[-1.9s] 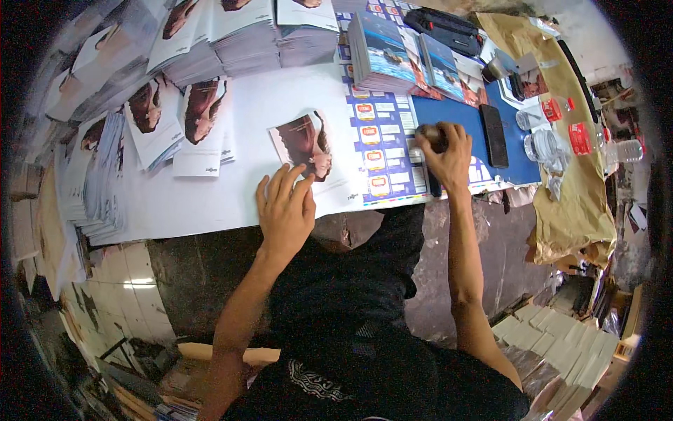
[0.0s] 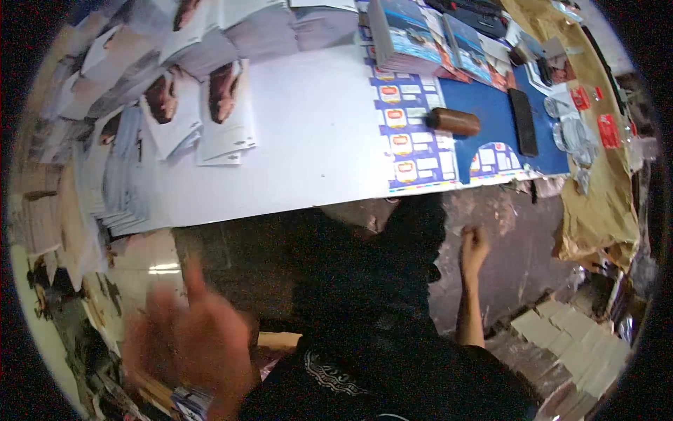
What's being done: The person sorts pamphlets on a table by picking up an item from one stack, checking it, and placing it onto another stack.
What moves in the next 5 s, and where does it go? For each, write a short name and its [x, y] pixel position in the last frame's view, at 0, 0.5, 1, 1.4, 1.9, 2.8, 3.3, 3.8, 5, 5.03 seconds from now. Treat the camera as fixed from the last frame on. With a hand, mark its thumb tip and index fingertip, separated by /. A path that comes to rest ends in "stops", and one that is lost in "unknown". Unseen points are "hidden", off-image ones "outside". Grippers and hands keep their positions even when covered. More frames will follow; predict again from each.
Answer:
white pamphlet with portrait cover: [481, 53] [481, 53] [481, 53] [481, 53] [481, 53] [481, 53] [468, 47] [470, 53] [335, 140] [332, 143]
right hand: [461, 231]/[463, 228] [435, 257]/[432, 252] [412, 186]/[408, 186] [411, 186]/[412, 192] [475, 207]/[471, 202] [461, 87]/[472, 60] [461, 70]/[461, 54] [469, 78]/[474, 67] [360, 158]/[356, 127] [353, 160]/[351, 122]

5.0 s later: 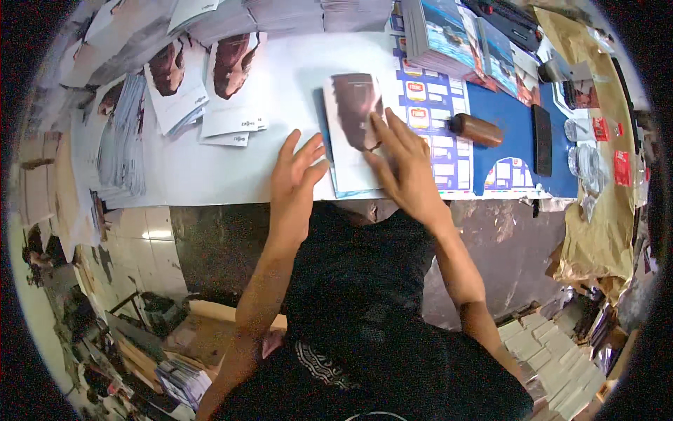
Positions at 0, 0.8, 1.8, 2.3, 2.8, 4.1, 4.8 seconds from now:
brown cylindrical bottle: [477, 131] [477, 131] [477, 131] [371, 78] [416, 184] [484, 126] [484, 126]
white pamphlet with portrait cover: [355, 134] [350, 136] [356, 137] [357, 138] [350, 137] [227, 85] [227, 85]
white pamphlet with portrait cover: [511, 64] [511, 64] [511, 64] [511, 64] [511, 64] [511, 64] [467, 34]
left hand: [324, 158]/[300, 129] [323, 152]/[304, 124] [344, 157]/[345, 129] [343, 157]/[343, 130] [341, 156]/[341, 125] [276, 241]/[270, 224] [375, 174]/[363, 103]

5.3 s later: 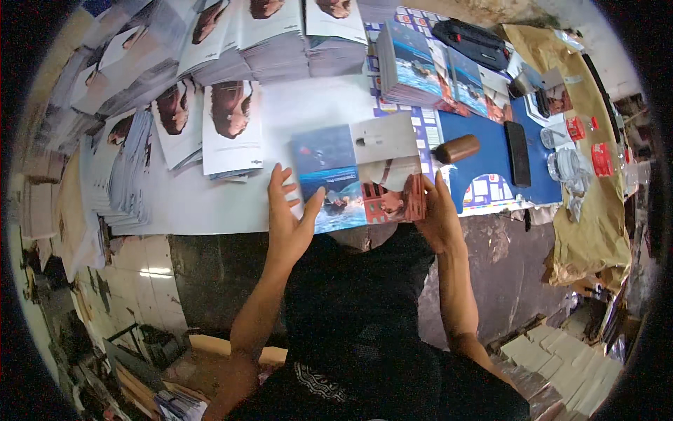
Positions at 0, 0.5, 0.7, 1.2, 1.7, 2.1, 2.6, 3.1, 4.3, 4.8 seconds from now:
brown cylindrical bottle: [457, 149] [457, 149] [457, 149] [457, 149] [432, 164] [356, 128] [390, 214] [456, 156] [497, 162] [497, 162]
white pamphlet with portrait cover: [357, 174] [345, 170] [345, 171] [344, 171] [346, 171] [344, 174] [344, 169] [286, 172] [231, 128] [231, 128]
white pamphlet with portrait cover: [481, 86] [481, 86] [481, 86] [481, 86] [481, 86] [481, 86] [481, 86] [481, 86] [474, 83] [343, 151]
left hand: [315, 191]/[286, 165] [314, 196]/[299, 172] [317, 196]/[302, 172] [335, 197]/[338, 172] [336, 197]/[337, 171] [334, 198]/[337, 173] [342, 198]/[338, 168] [244, 211]/[263, 189] [302, 236]/[310, 210] [325, 164]/[310, 146]
right hand: [437, 168]/[406, 167] [354, 189]/[355, 155] [351, 190]/[354, 154] [352, 191]/[354, 156] [412, 171]/[429, 149] [335, 131]/[348, 111] [371, 225]/[380, 202] [441, 149]/[459, 138] [472, 105]/[466, 96] [404, 212]/[413, 181]

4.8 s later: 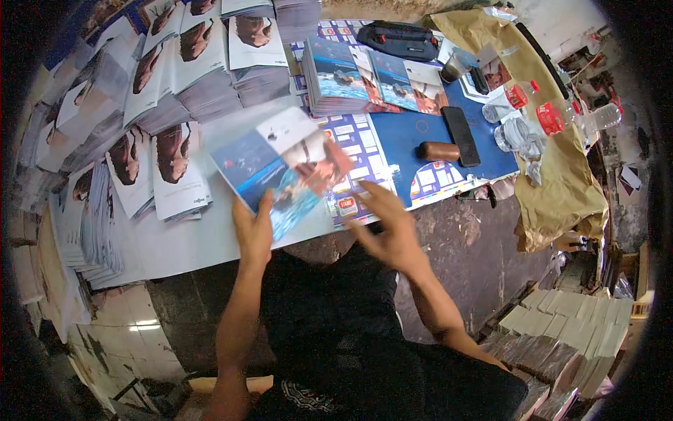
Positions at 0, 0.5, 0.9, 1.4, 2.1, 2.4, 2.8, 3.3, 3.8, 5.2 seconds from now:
brown cylindrical bottle: [439, 152] [439, 152] [439, 152] [439, 152] [439, 152] [439, 152] [439, 152] [434, 150] [274, 130] [389, 168]
white pamphlet with portrait cover: [282, 172] [299, 180] [282, 178] [279, 182] [280, 185] [280, 185] [281, 186] [283, 188] [289, 190] [244, 201]
left hand: [270, 187]/[255, 173] [260, 210]/[228, 183] [250, 192]/[246, 195] [240, 209]/[248, 198] [255, 208]/[247, 193] [281, 208]/[271, 185] [282, 207]/[272, 186] [283, 208]/[275, 184] [284, 207]/[277, 184] [219, 249]/[227, 248]
right hand: [352, 218]/[354, 186] [387, 162]/[347, 177] [301, 183]/[300, 151] [295, 195]/[292, 162] [294, 197]/[289, 165] [293, 197]/[289, 165] [301, 195]/[298, 162] [420, 144]/[436, 136] [257, 137]/[267, 117] [378, 172]/[388, 150]

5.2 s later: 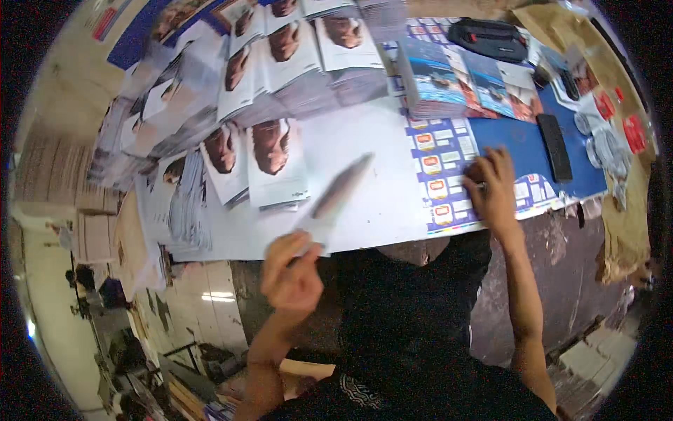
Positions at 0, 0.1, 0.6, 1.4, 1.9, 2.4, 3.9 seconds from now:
brown cylindrical bottle: [478, 175] [502, 170] [523, 148] stops
white pamphlet with portrait cover: [334, 202] [284, 178] [272, 162] stops
white pamphlet with portrait cover: [503, 87] [503, 87] [503, 87] [372, 172] [390, 193] [379, 185] [382, 189]
left hand: [306, 245]/[314, 245] [282, 232]/[288, 220] [306, 250]/[297, 232] [348, 187]/[340, 170] [340, 220]/[317, 201] [350, 212]/[339, 193] [379, 218]/[371, 191]
right hand: [468, 178]/[478, 156] [494, 168]/[504, 151] [451, 128]/[477, 79] [396, 236]/[393, 195] [462, 158]/[426, 170] [394, 201]/[386, 176] [473, 158]/[489, 127]

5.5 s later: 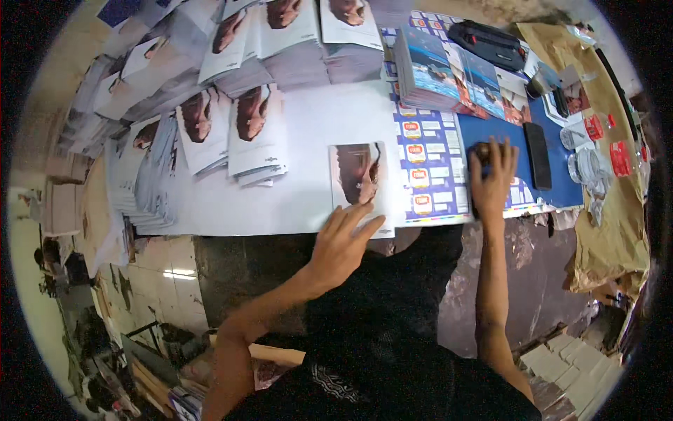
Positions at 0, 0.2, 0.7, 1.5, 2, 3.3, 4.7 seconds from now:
brown cylindrical bottle: [485, 155] [500, 155] [523, 161] stops
white pamphlet with portrait cover: [362, 189] [277, 155] [259, 130] stops
white pamphlet with portrait cover: [496, 88] [496, 88] [496, 88] [384, 169] [378, 181] [360, 179] [363, 179]
left hand: [366, 235]/[375, 211] [264, 206]/[283, 186] [277, 205]/[272, 168] [353, 164]/[349, 149] [321, 199]/[308, 180] [337, 186]/[333, 193] [356, 200]/[350, 181]
right hand: [471, 158]/[486, 138] [492, 154]/[510, 138] [472, 119]/[499, 85] [402, 218]/[417, 178] [444, 166]/[408, 169] [377, 194]/[384, 165] unknown

